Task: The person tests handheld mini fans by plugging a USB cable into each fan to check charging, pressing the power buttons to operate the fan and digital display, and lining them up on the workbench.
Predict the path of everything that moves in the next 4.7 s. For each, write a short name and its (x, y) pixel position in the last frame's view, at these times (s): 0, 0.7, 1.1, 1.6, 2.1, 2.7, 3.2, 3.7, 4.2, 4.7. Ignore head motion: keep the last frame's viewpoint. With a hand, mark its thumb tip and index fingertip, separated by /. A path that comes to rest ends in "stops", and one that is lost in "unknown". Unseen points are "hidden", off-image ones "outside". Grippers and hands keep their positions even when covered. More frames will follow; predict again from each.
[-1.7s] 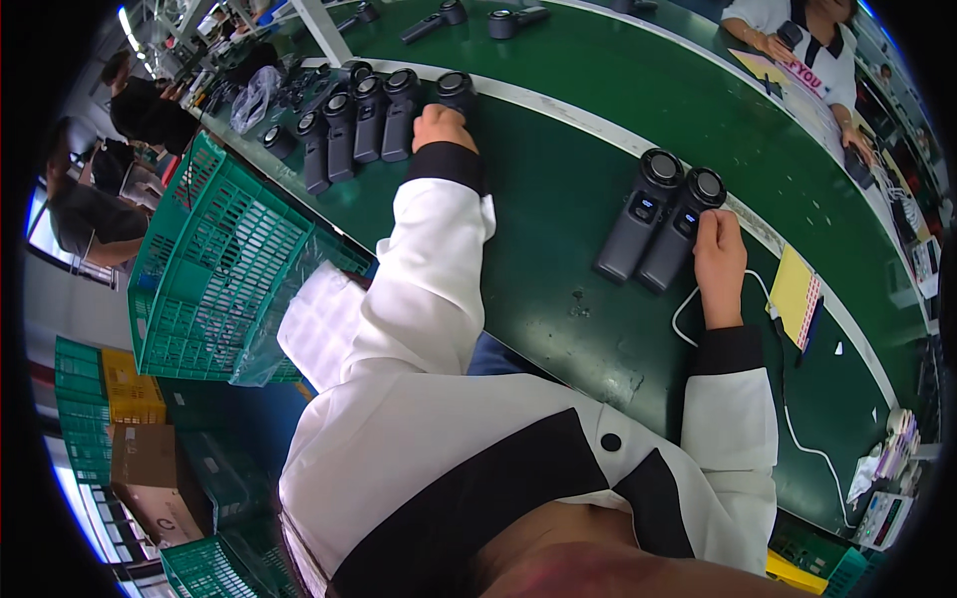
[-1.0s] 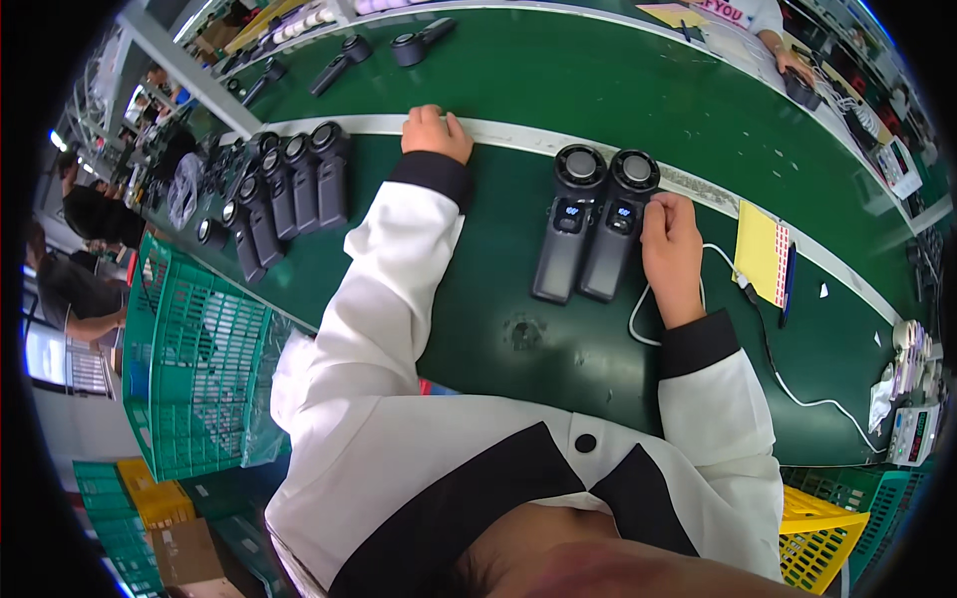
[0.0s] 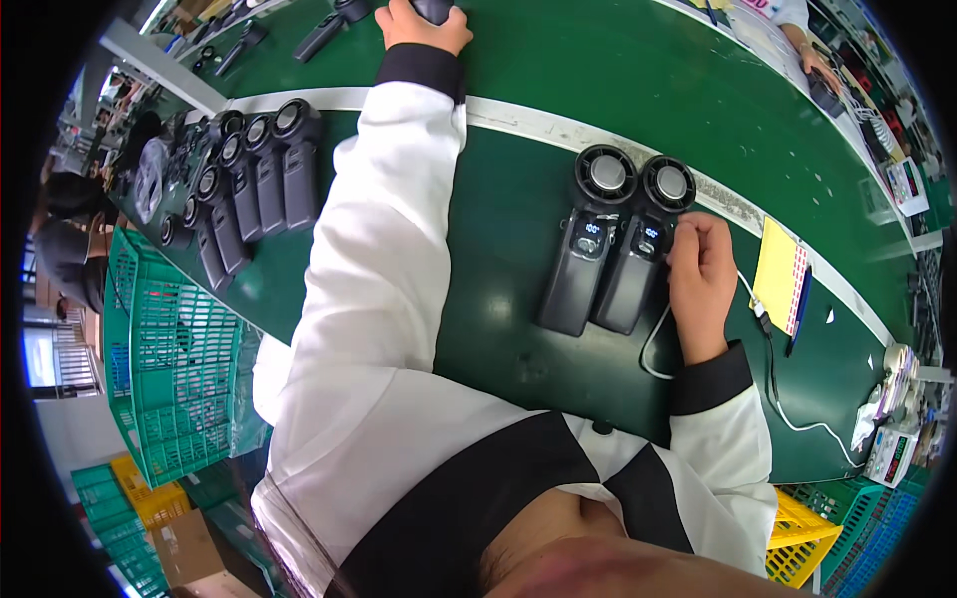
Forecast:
dark gray handheld fan: (432, 9) (490, 215) (600, 266) (213, 259) (201, 229) (195, 247) stops
dark gray handheld fan: (244, 188) (244, 188) (244, 188) (244, 188) (244, 188) (238, 159) (155, 200) (588, 361) (596, 324) (607, 328)
dark gray handheld fan: (299, 163) (299, 163) (299, 163) (299, 163) (299, 163) (299, 163) (299, 163) (299, 163) (293, 140) (276, 139)
dark gray handheld fan: (268, 173) (268, 173) (268, 173) (268, 173) (268, 173) (268, 173) (268, 173) (268, 173) (270, 174) (246, 172)
left hand: (450, 18)/(408, 4) (420, 100)/(487, 96) (590, 221)/(618, 208) (232, 247)/(233, 229) (210, 233)/(205, 236) (248, 129)/(236, 122) (160, 144)/(131, 145) (631, 292)/(638, 215) (332, 137)/(317, 123) (287, 158)/(280, 146)
right hand: (680, 231)/(678, 226) (616, 269)/(622, 247) (594, 299)/(590, 259) (595, 304)/(589, 294) (600, 297)/(593, 290) (603, 297)/(594, 292) (597, 302)/(593, 294) (582, 354)/(561, 315) (597, 331)/(573, 289) (606, 350)/(574, 299)

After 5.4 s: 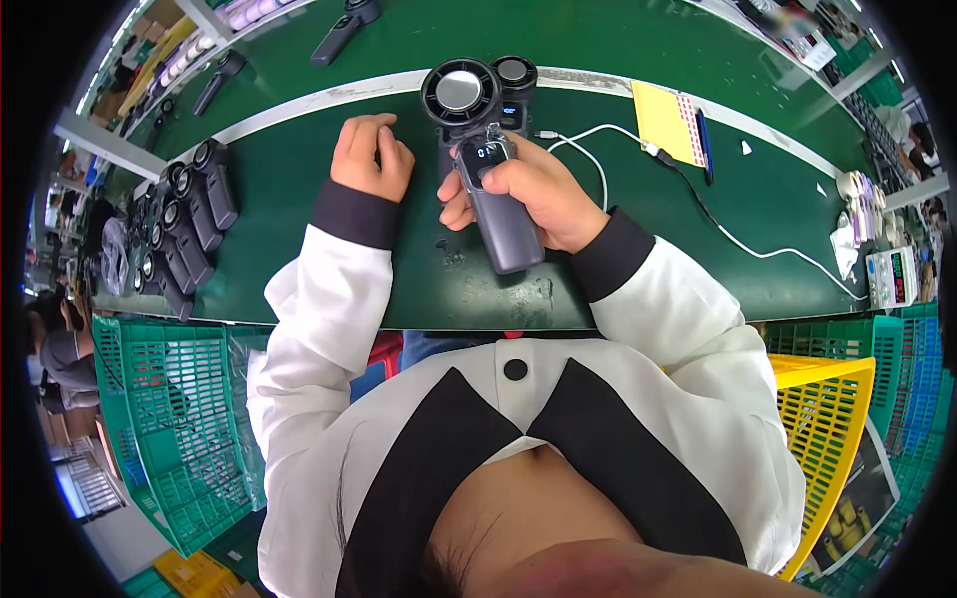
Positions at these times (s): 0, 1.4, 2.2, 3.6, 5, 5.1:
dark gray handheld fan: (166, 284) (166, 284) (166, 284) (160, 271) (151, 262) (148, 260)
dark gray handheld fan: (484, 169) (403, 108) (280, 161) stops
dark gray handheld fan: (187, 242) (187, 242) (187, 242) (184, 228) (171, 221) (168, 220)
dark gray handheld fan: (173, 260) (173, 260) (173, 260) (169, 248) (159, 238) (156, 237)
left hand: (389, 137)/(395, 124) (428, 136)/(417, 140) (253, 184)/(258, 191) (192, 253)/(180, 270) (176, 242)/(165, 260) (173, 241)/(162, 260)
right hand: (495, 186)/(456, 161) (495, 145)/(466, 126) (481, 182)/(467, 188) (477, 199)/(467, 199) (479, 212)/(469, 208) (479, 212)/(470, 208)

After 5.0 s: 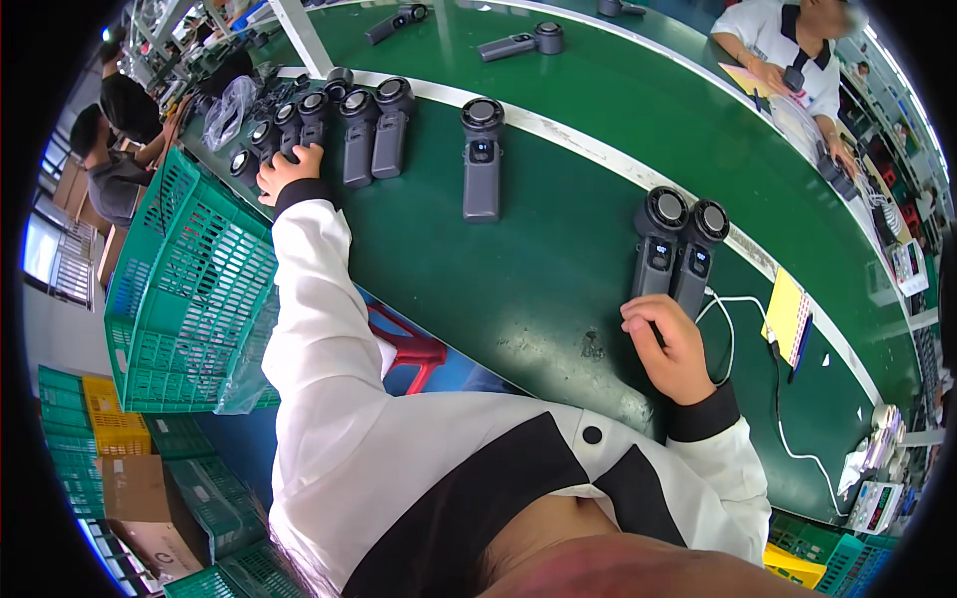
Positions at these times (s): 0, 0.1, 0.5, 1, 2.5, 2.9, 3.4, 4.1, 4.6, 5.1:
dark gray handheld fan: (481, 160) (481, 160) (481, 160) (481, 160) (481, 160) (481, 160) (481, 160) (482, 141) (373, 97) (362, 104)
dark gray handheld fan: (390, 127) (390, 127) (390, 127) (393, 114) (343, 92) stops
dark gray handheld fan: (357, 138) (357, 138) (357, 138) (357, 122) (314, 101) (315, 114) stops
dark gray handheld fan: (313, 124) (309, 120) (306, 112) (294, 119) stops
left hand: (305, 146)/(282, 154) (302, 143)/(279, 151) (298, 131)/(281, 137) (408, 140)/(384, 124) (344, 104)/(328, 103) (226, 179)/(217, 182) (231, 161)/(225, 172) (476, 158)/(457, 141) (379, 116)/(374, 111) (607, 99)/(593, 81)

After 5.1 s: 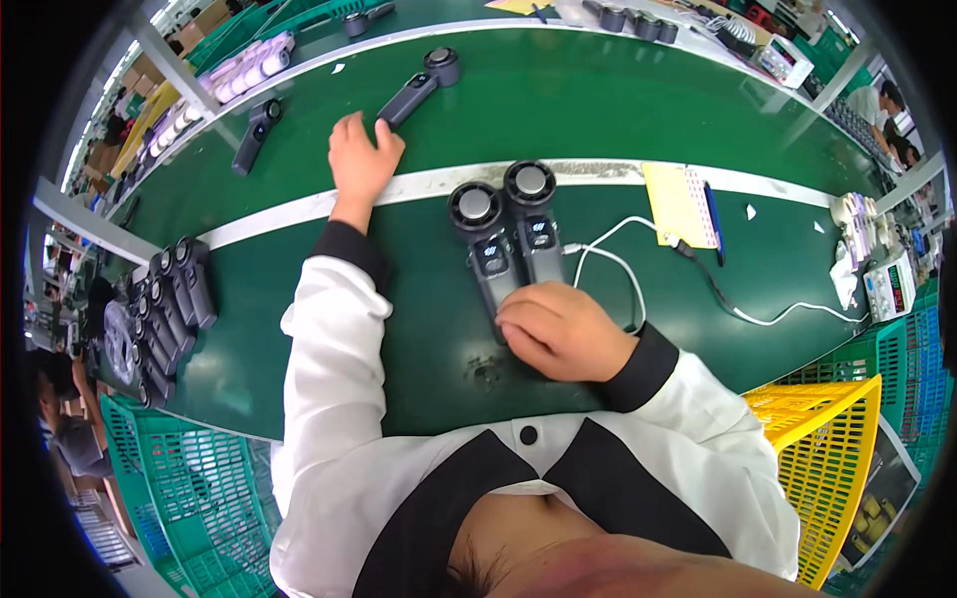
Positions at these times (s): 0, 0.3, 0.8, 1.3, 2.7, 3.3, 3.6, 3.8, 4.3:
dark gray handheld fan: (417, 88) (421, 92) (391, 137) (442, 180) (420, 236) (406, 241) (411, 237) (373, 243) (369, 244)
left hand: (379, 128)/(360, 119) (444, 98)/(428, 91) (386, 180)/(381, 162) (434, 252)/(427, 220) (434, 290)/(439, 246) (424, 291)/(428, 250) (449, 286)/(448, 273) (404, 276)/(407, 268) (374, 258)/(377, 245)
right hand: (512, 329)/(506, 321) (511, 320)/(511, 312) (570, 251)/(562, 251) (559, 250)/(551, 253) unknown

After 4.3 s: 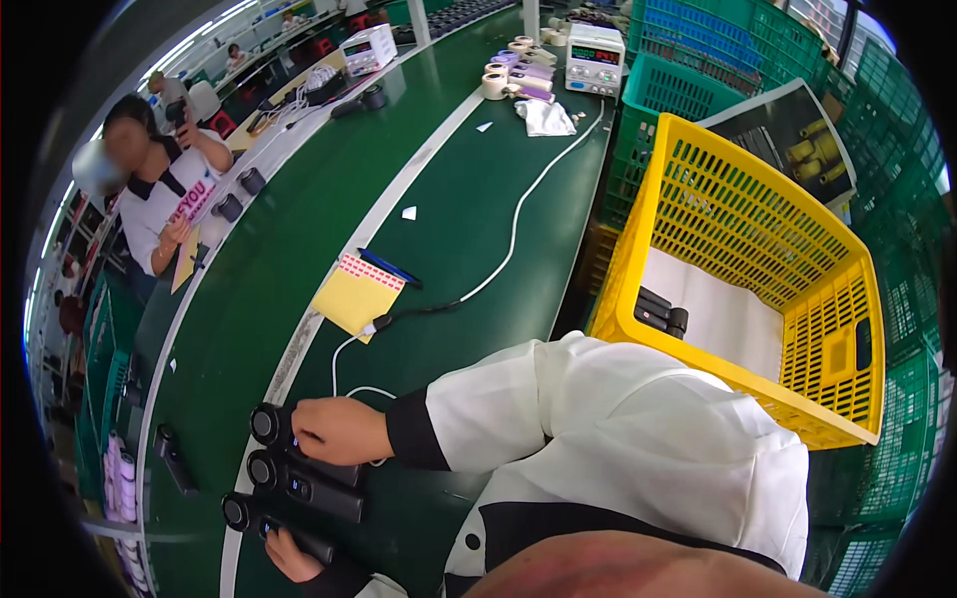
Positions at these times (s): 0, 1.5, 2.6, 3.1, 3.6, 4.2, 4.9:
dark gray handheld fan: (175, 459) (156, 467) (241, 575) (242, 575) (242, 571) stops
white USB charging cable: (336, 353) (334, 353) (329, 366) (326, 370) (323, 374) (323, 378) (314, 385)
left hand: (288, 534)/(280, 526) (176, 457)/(178, 458) (280, 556)/(251, 527) (280, 559)/(251, 529) (278, 554)/(254, 529) (275, 551)/(251, 528) (271, 552)/(246, 529)
right hand: (306, 446)/(308, 440) (324, 410)/(327, 408) (314, 402)/(323, 403) unknown

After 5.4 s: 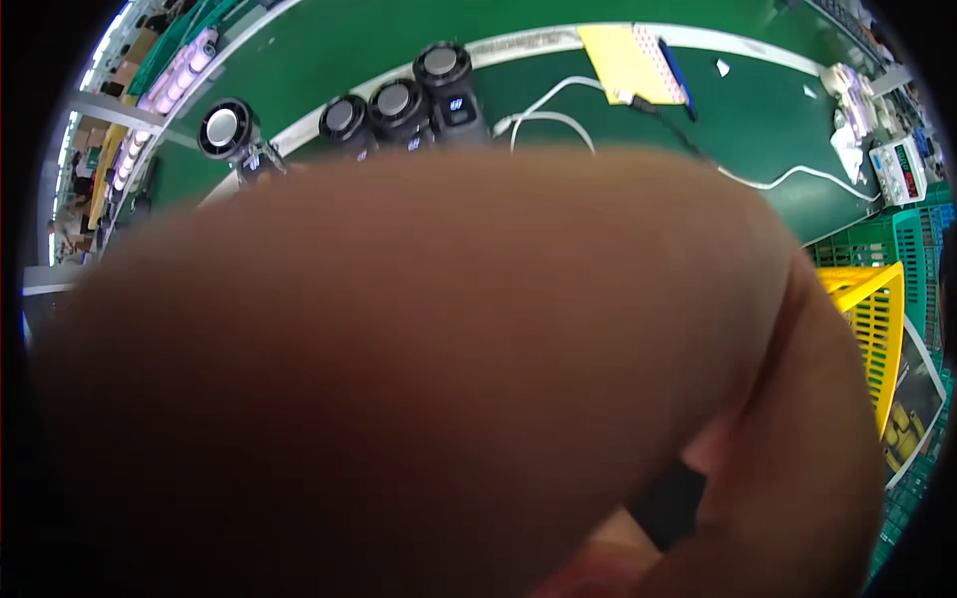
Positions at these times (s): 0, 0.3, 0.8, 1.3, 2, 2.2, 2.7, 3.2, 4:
dark gray handheld fan: (247, 149) (265, 169) (268, 167) (272, 165) (273, 171) (294, 177) (317, 175) stops
white USB charging cable: (571, 81) (571, 81) (571, 81) (571, 81) (571, 81) (571, 81) (571, 81) (567, 81) (558, 106)
left hand: (292, 178)/(289, 162) (276, 179)/(276, 164) (274, 178)/(274, 163) (280, 181)/(278, 161) (273, 180)/(277, 163) (291, 174)/(296, 168) (315, 168)/(309, 171) (317, 166)/(303, 166) (489, 127)/(442, 113)
right hand: (479, 357)/(382, 365) (534, 294)/(407, 291) (530, 301)/(379, 297) (495, 293)/(344, 272) (448, 317)/(322, 295) (441, 308)/(311, 278) (461, 211)/(322, 181) (584, 79)/(577, 72) (540, 90)/(527, 92)

